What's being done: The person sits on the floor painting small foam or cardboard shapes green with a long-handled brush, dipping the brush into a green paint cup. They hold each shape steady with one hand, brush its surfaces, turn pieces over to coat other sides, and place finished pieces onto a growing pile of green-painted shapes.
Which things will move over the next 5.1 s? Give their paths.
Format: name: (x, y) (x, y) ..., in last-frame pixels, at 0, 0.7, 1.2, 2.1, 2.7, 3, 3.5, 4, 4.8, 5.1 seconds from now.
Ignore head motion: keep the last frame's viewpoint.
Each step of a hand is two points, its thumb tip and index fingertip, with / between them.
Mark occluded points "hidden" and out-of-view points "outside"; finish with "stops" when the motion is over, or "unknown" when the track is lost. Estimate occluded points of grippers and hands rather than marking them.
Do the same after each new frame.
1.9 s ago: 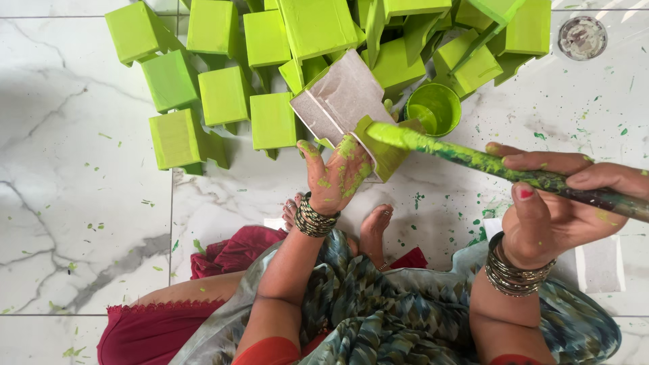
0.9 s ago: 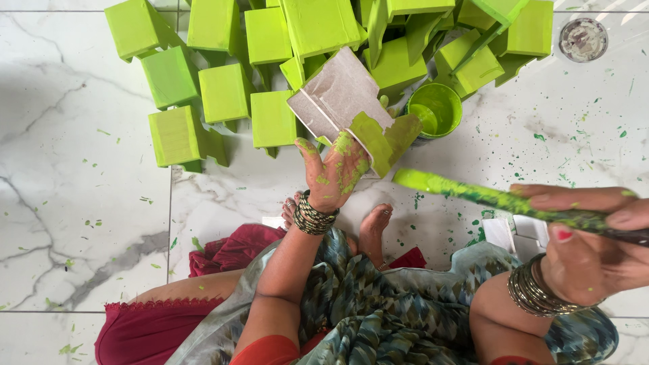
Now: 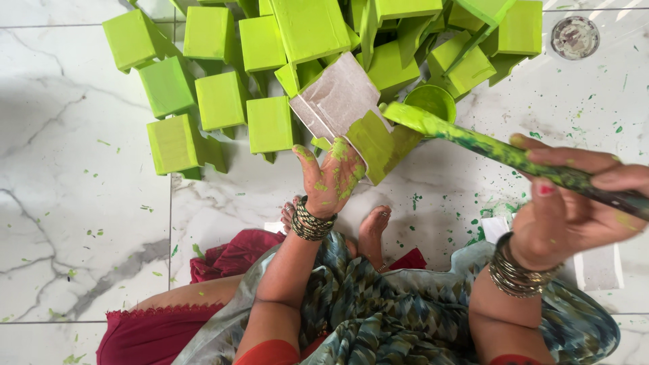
long-handled paintbrush: (532, 165) (529, 169) (534, 180) (502, 176) (498, 186) (507, 180) (513, 187) (523, 205) (505, 168) (515, 185)
partly painted white and green notched foam shape: (354, 119) (353, 119) (351, 115) (361, 123) (371, 129) (372, 129) (372, 128) (370, 127) (387, 137) (377, 130)
left hand: (293, 144)/(359, 140) (295, 155)/(357, 140) (287, 144)/(347, 147) (304, 151)/(365, 143) (314, 154)/(374, 148) (314, 156)/(375, 150) (316, 154)/(378, 147) (309, 151)/(371, 148) (329, 159)/(386, 151) (321, 156)/(377, 154)
right hand: (548, 172)/(600, 170) (524, 171)/(574, 177) (531, 181)/(577, 183) (492, 181)/(541, 179) (502, 192)/(553, 189) (518, 187)/(571, 191) (529, 197)/(582, 194) (537, 208)/(592, 212) (499, 177)/(545, 179) (518, 182)/(573, 184)

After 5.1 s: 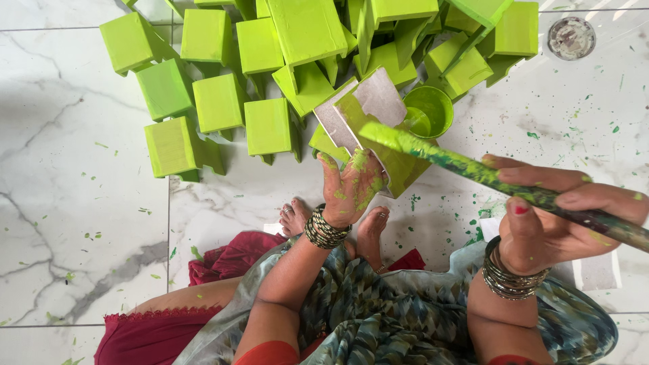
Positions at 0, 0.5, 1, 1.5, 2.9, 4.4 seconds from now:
long-handled paintbrush: (512, 187) (512, 184) (524, 187) (528, 185) (551, 164) (542, 177)
partly painted white and green notched foam shape: (375, 132) (385, 137) (381, 134) (391, 142) stops
left hand: (319, 158)/(375, 156) (330, 157)/(389, 147) (322, 154)/(382, 152) (325, 156)/(391, 140) (316, 154)/(379, 135) (318, 155)/(385, 140)
right hand: (515, 184)/(569, 185) (520, 192)/(572, 196) (535, 193)/(584, 194) (532, 187)/(584, 188) (559, 191)/(615, 193) (544, 165)/(584, 175)

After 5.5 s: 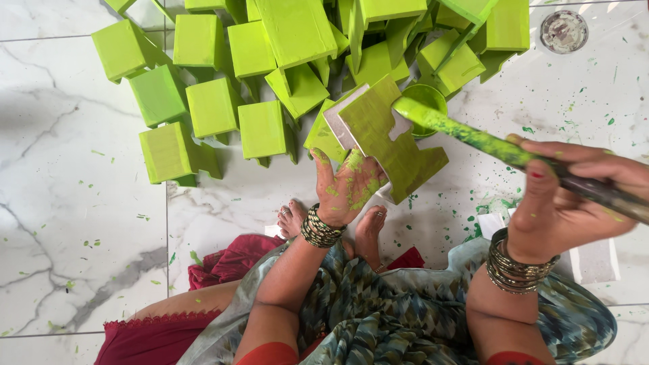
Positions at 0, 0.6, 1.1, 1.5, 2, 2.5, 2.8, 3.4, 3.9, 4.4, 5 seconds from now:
long-handled paintbrush: (532, 162) (533, 180) (527, 182) (527, 164) (532, 175) (526, 172) (526, 173) (493, 188) (489, 187) (522, 188) (528, 188)
partly painted white and green notched foam shape: (383, 138) (376, 134) (372, 132) (376, 134) (374, 132) (373, 131) (373, 132) (380, 135) (383, 139) (376, 134) (372, 130)
left hand: (313, 153)/(376, 138) (304, 147)/(373, 133) (298, 143)/(367, 135) (297, 150)/(362, 140) (296, 153)/(363, 140) (290, 145)/(359, 133) (290, 146)/(357, 138) (311, 145)/(372, 140) (318, 158)/(376, 145) (304, 147)/(371, 133) (298, 150)/(364, 133)
right hand: (537, 153)/(576, 155) (533, 176)/(576, 179) (529, 175)/(573, 173) (523, 159)/(563, 167) (524, 169)/(569, 176) (542, 170)/(577, 176) (531, 169)/(570, 177) (484, 192)/(532, 187) (481, 191)/(530, 187) (517, 182)/(558, 183) (531, 180)/(570, 181)

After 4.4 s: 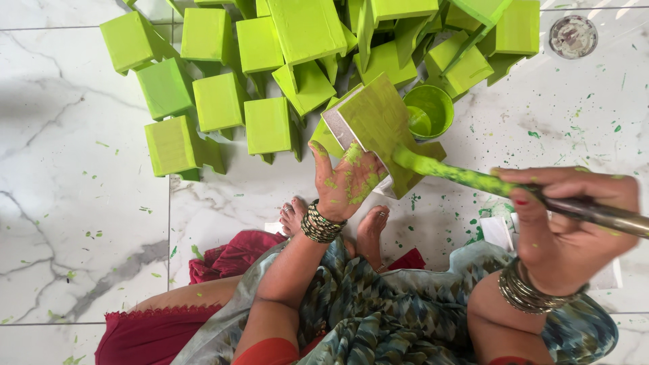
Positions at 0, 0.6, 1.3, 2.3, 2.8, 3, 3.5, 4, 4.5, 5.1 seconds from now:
long-handled paintbrush: (527, 193) (534, 192) (531, 187) (506, 181) (523, 182) (531, 195) (533, 168) (526, 159) (524, 183) (521, 192)
right hand: (523, 186)/(564, 188) (538, 184)/(577, 186) (560, 195)/(595, 194) (498, 180)/(540, 179) (520, 182)/(559, 187) (543, 182)/(573, 191) (537, 163)/(571, 164) (524, 158)/(558, 158) (523, 176)/(553, 175) (508, 187)/(545, 186)

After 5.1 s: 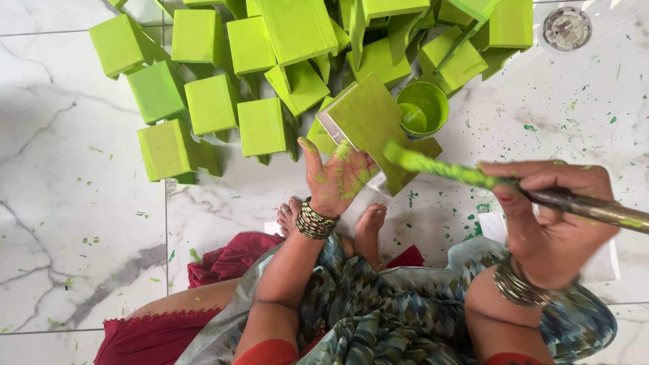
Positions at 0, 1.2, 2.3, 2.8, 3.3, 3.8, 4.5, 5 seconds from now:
long-handled paintbrush: (517, 188) (528, 165) (518, 165) (529, 149) (537, 143) (518, 162) (530, 174) (560, 163)
partly painted white and green notched foam shape: (376, 133) (362, 122) (356, 119) (355, 118) (354, 120) (359, 125) (362, 126) (344, 118)
left hand: (298, 141)/(370, 125) (294, 134)/(351, 114) (289, 139)/(341, 141) (286, 140)/(337, 142) (286, 141)/(343, 129) (295, 142)/(352, 130) (297, 139)/(353, 131) (274, 148)/(330, 138)
right hand: (504, 183)/(540, 182) (538, 155)/(579, 156) (529, 157)/(570, 155) (546, 143)/(588, 146) (549, 144)/(597, 150) (508, 157)/(556, 155) (536, 176)/(573, 176) (619, 190)/(630, 179)

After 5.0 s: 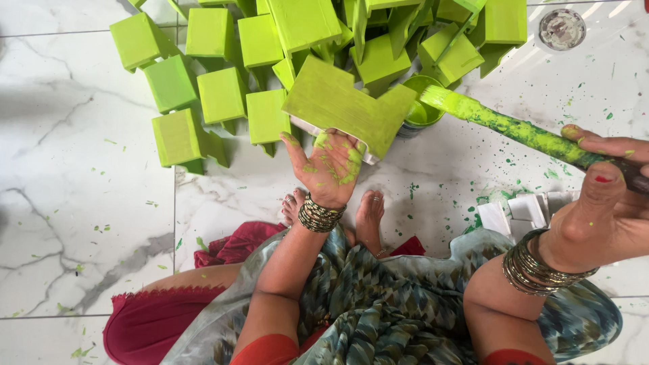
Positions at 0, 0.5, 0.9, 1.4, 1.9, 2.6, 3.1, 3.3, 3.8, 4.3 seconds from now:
long-handled paintbrush: (553, 145) (582, 159) (588, 145) (607, 110) (505, 104) (447, 100) (434, 91) (433, 89) (460, 118) (474, 111)
partly painted white and green notched foam shape: (347, 109) (370, 121) (322, 118) (317, 77) (311, 118) (320, 164) (316, 169) (345, 159) (359, 156) (345, 156)
left hand: (279, 138)/(334, 129) (307, 144)/(356, 121) (261, 149)/(323, 121) (280, 74)/(242, 20) (298, 139)/(317, 100) (310, 185)/(301, 193) (318, 186)/(322, 172) (339, 147)/(373, 152) (372, 148)/(377, 168) (373, 169)/(359, 188)
right hand: (609, 167)/(619, 157) outside outside outside unknown

